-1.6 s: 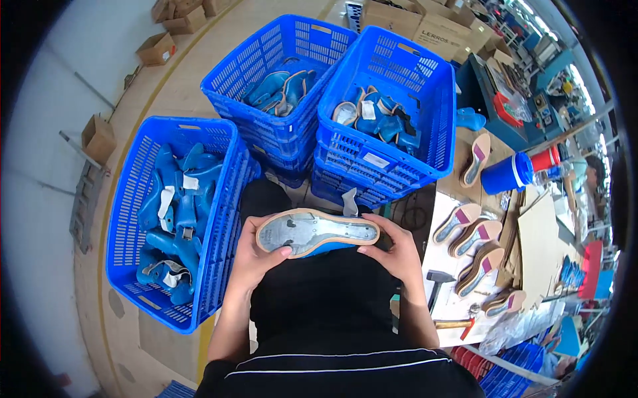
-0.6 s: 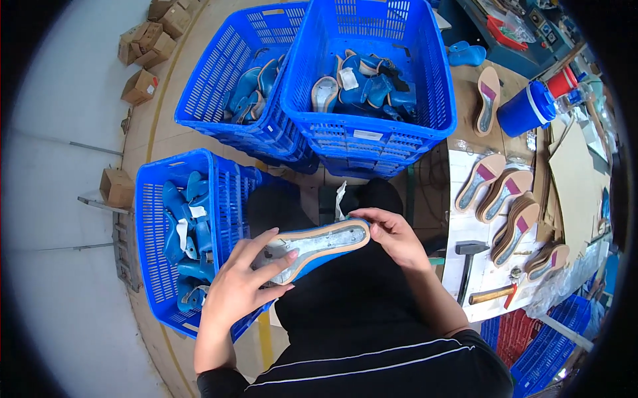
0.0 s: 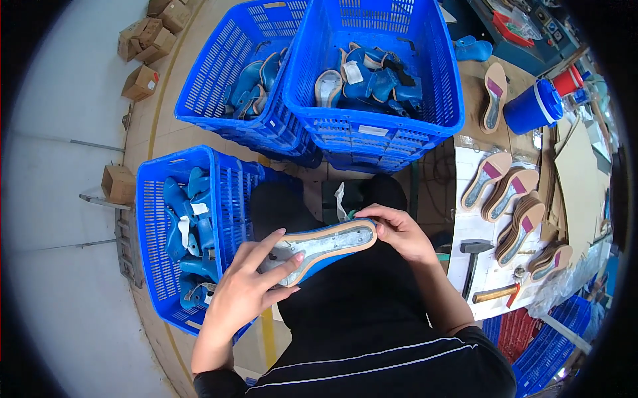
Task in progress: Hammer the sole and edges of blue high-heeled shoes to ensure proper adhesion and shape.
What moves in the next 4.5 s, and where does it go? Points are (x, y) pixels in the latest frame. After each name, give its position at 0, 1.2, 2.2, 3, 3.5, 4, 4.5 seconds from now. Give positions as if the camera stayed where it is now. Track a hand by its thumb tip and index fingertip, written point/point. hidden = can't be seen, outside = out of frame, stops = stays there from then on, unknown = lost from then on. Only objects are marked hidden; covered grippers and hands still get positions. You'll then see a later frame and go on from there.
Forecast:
blue shoe last with tan-edged insole: (317, 249) (319, 251) (318, 251) (326, 255) (333, 254) stops
left hand: (293, 291)/(303, 261) (294, 294)/(306, 267) (295, 296)/(309, 266) (316, 305)/(310, 271) (332, 297)/(318, 264) (323, 288)/(331, 266) (324, 288)/(332, 266)
right hand: (374, 229)/(357, 215) (374, 228)/(357, 215) (395, 215)/(378, 191) (363, 236)/(350, 219) (396, 208)/(353, 199) (453, 223)/(447, 218) (471, 265)/(472, 269)

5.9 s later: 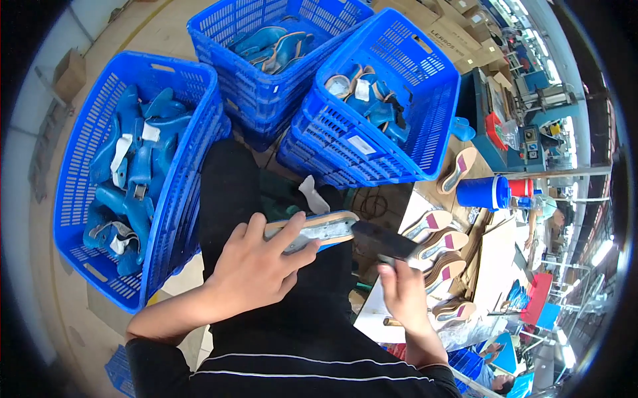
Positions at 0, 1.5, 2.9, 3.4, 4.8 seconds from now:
blue shoe last with tan-edged insole: (312, 231) (313, 233) (298, 227) (289, 258) hidden
black-handled hammer: (387, 254) (486, 321) hidden hidden hidden
left hand: (289, 268)/(313, 247) (289, 271)/(315, 242) (248, 231)/(247, 196) (256, 250)/(213, 179) (165, 185)/(153, 166)
right hand: (380, 269)/(386, 266) (487, 339)/(471, 307) (379, 257)/(389, 246) (337, 284)/(333, 237) (291, 108)/(292, 106)

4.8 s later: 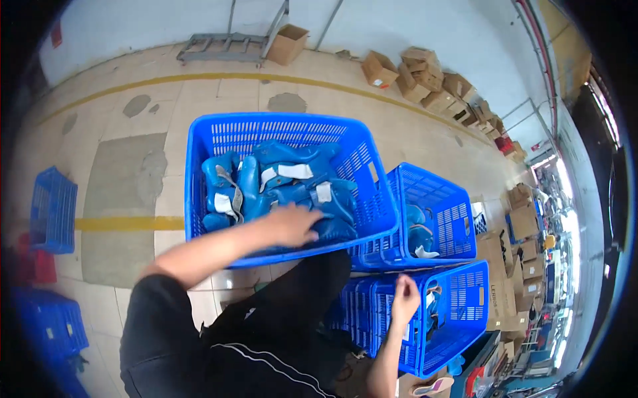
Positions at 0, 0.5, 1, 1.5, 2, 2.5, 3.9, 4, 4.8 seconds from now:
blue shoe last: (259, 207) (253, 217) (379, 228) (370, 356) (329, 364) (354, 348) (382, 342) (380, 334) (385, 340)
tan-edged shoe insole: outside outside outside outside outside outside (403, 391) (384, 363) (374, 343)
left hand: (317, 238)/(320, 217) (271, 208)/(260, 189) (349, 246)/(377, 229) (365, 359)/(400, 316) (363, 354)/(356, 334) (365, 321)/(364, 339) (378, 299)/(387, 300) (376, 300)/(385, 300) (376, 308)/(379, 308)
right hand: (405, 281)/(404, 280) (363, 360)/(367, 351) (358, 356)/(375, 343) (353, 390)/(379, 374) (359, 380)/(366, 371) (384, 364)/(382, 356) outside/(404, 397) (385, 380)/(394, 372) (371, 374)/(393, 362)

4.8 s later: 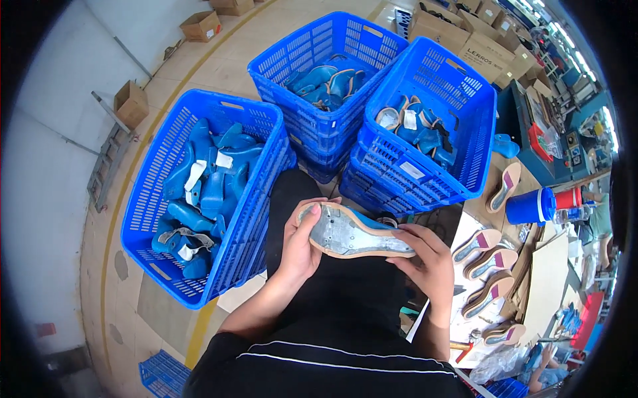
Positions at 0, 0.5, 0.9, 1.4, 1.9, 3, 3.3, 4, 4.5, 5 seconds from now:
black-handled hammer: (455, 293) (455, 293) (455, 293) (455, 293) (455, 293) (455, 293) (455, 293) (455, 293) (447, 304) (442, 294)
blue shoe last: (359, 223) (360, 225) (366, 225) (365, 227) (363, 228) (360, 236) (359, 237) (363, 242) (365, 238) (367, 235)
tan-edged shoe insole: (354, 236) (355, 237) (362, 238) (362, 241) (362, 243) (363, 250) (363, 251) (369, 254) (368, 250) (371, 246)
left hand: (317, 206)/(325, 200) (315, 211)/(318, 200) (331, 264)/(345, 221) (323, 261)/(352, 240) (320, 260)/(353, 241) (325, 277)/(351, 255) (320, 277)/(354, 255) (337, 280)/(354, 259) (335, 264)/(372, 262) (334, 256)/(373, 255)
right hand: (391, 262)/(398, 231) (390, 260)/(402, 226) (390, 264)/(400, 227) (389, 262)/(397, 228) (410, 241)/(397, 224) (400, 261)/(395, 226) (401, 261)/(395, 227) (403, 264)/(397, 225) (443, 304)/(456, 304) (437, 293)/(436, 298)

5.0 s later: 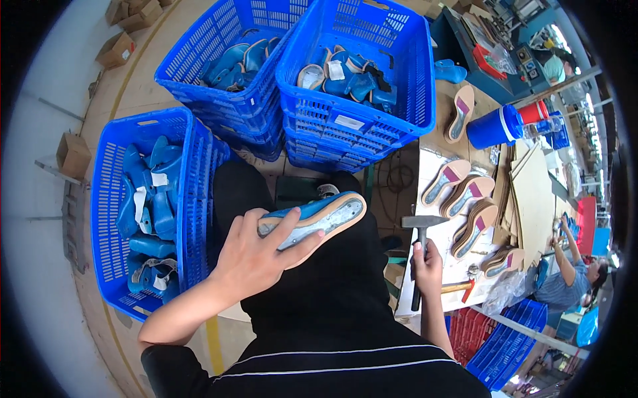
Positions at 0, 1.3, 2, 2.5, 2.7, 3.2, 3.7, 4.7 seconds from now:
black-handled hammer: (421, 244) (420, 242) (500, 272) (426, 232) (509, 261) (397, 265) (369, 253) (404, 294)
blue shoe last: (309, 212) (312, 210) (311, 213) (305, 205) (305, 203) (305, 201) (296, 201) (299, 208)
tan-edged shoe insole: (315, 224) (316, 221) (316, 223) (308, 222) (309, 220) (309, 218) (294, 219) (295, 226)
left hand: (282, 244)/(320, 233) (290, 242)/(322, 231) (290, 247)/(323, 234) (271, 223)/(275, 189) (269, 220)/(273, 191) (268, 216)/(274, 188) (246, 221)/(244, 183) (248, 225)/(237, 212)
right hand: (416, 244)/(416, 249) (428, 247)/(421, 252) (513, 286)/(477, 264) (444, 233)/(427, 247) (528, 274)/(487, 259) (396, 273)/(401, 254) (380, 260)/(386, 270) (400, 225)/(412, 205)

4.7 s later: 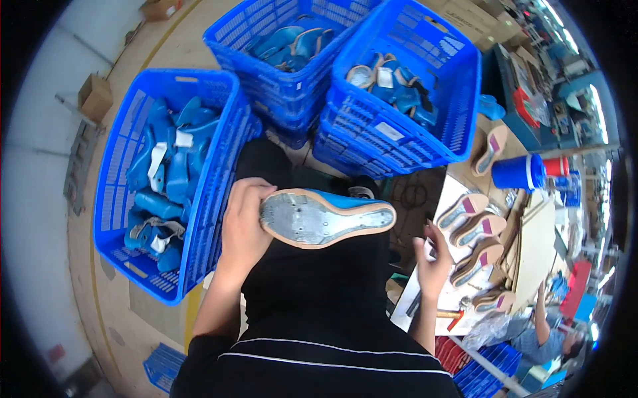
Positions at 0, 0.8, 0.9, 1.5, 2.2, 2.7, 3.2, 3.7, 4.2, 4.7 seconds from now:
blue shoe last: (332, 204) (311, 211) (313, 210) (340, 188) (294, 189) (398, 82) (379, 75) (386, 72) (387, 67) (376, 67)
tan-edged shoe insole: (324, 220) (277, 133) (280, 131) (291, 150) (240, 165) (339, 96) (387, 70) (395, 70) hidden hidden
left hand: (276, 207)/(271, 192) (280, 164)/(278, 141) (281, 164)/(283, 140) (300, 182)/(281, 145) (254, 195)/(247, 150) (228, 188)/(225, 173) (200, 179)/(188, 165) (219, 167)/(205, 152) stops
right hand: (414, 244)/(430, 227) (342, 242)/(322, 247) (345, 249)/(327, 244) (363, 220)/(366, 174) (341, 247)/(335, 180) (414, 81)/(415, 69) (397, 93)/(399, 97) (386, 99)/(394, 95) (378, 70)/(392, 69) (380, 60)/(383, 63)

